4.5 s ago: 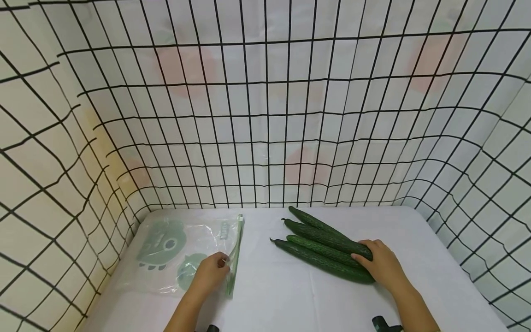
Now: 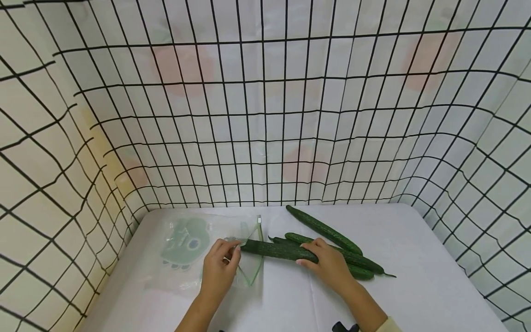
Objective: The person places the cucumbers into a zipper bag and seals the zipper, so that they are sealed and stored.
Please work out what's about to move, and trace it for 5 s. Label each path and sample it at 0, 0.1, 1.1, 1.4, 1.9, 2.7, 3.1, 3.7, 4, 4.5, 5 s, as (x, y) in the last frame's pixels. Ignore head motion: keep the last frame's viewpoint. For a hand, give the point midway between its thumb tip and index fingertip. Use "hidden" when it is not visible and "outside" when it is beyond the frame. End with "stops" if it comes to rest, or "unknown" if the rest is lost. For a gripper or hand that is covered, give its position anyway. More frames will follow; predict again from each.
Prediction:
clear zipper bag with green dinosaur print: (202, 253) (204, 253) (203, 254) (211, 254) (212, 253) (210, 260) stops
thick dark green cucumber: (272, 250) (273, 250) (267, 250) (259, 249) (260, 250) (245, 251) (233, 248) (227, 248) (222, 248) (216, 247) (216, 247)
left hand: (244, 246) (244, 246) (247, 247) (254, 250) (253, 250) (259, 255) (261, 256) (254, 253) stops
right hand: (302, 254) (303, 255) (296, 251) (290, 249) (291, 251) (277, 249) (270, 245) (267, 249) (262, 252) (260, 248) (261, 248)

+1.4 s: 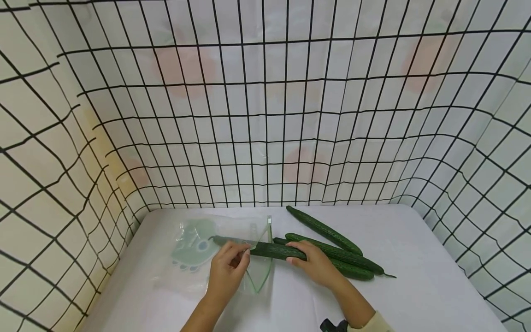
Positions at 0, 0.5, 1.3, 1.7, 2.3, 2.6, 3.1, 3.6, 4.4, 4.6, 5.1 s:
thick dark green cucumber: (260, 249) (261, 249) (246, 251) (234, 248) (228, 248) (223, 248) (216, 247) stops
right hand: (290, 249) (292, 251) (278, 249) (270, 245) (267, 249) (263, 252) (260, 248) (262, 248) (278, 245) (284, 243) (300, 243)

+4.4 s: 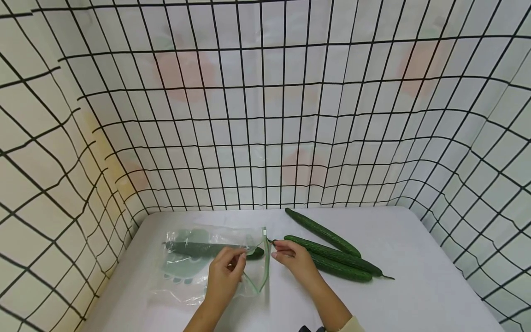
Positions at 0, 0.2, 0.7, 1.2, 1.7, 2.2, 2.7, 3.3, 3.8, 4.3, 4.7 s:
right hand: (277, 247) (283, 246) (299, 245) (318, 246) (337, 250) (348, 256) (356, 265) (356, 272) (352, 276) (350, 273) (351, 269)

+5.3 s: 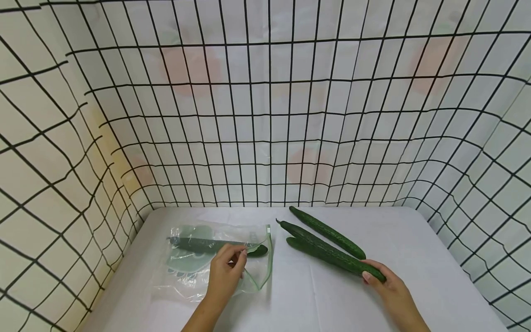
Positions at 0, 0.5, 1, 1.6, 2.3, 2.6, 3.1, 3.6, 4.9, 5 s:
curved green cucumber with tapered tip: (331, 252) (334, 260) (325, 268) (309, 271) (289, 268) (281, 267) (268, 264) (266, 264) (250, 260) (249, 261)
right hand: (364, 263) (370, 267) (363, 270) (344, 270) (325, 266) (318, 264) (304, 260) (305, 258) (289, 251) (290, 252)

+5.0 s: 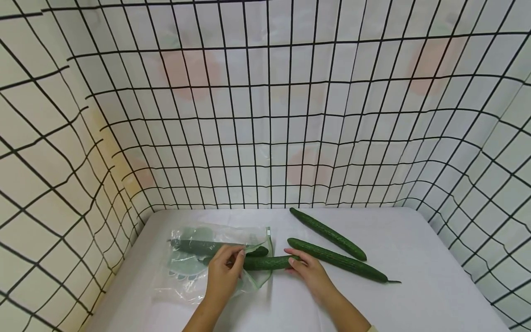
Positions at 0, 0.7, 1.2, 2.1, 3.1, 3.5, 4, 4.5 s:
curved green cucumber with tapered tip: (250, 263) (246, 264) (233, 265) (220, 264) stops
right hand: (291, 254) (290, 259) (277, 258) (267, 258) (269, 258) (279, 250) (295, 243) (314, 243)

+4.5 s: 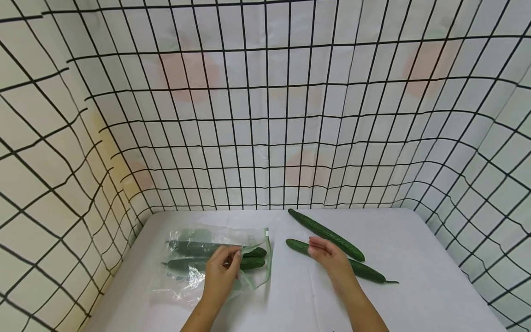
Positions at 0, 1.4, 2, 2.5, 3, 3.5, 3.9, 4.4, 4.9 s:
straight green cucumber with thin stem: (336, 260) (336, 260) (335, 260) (334, 260) (334, 260) (332, 257) (332, 254) (326, 256) (317, 266)
right hand: (312, 244) (362, 250) (363, 262) (360, 265) (361, 265) (360, 263) (360, 259) (355, 259) (350, 265)

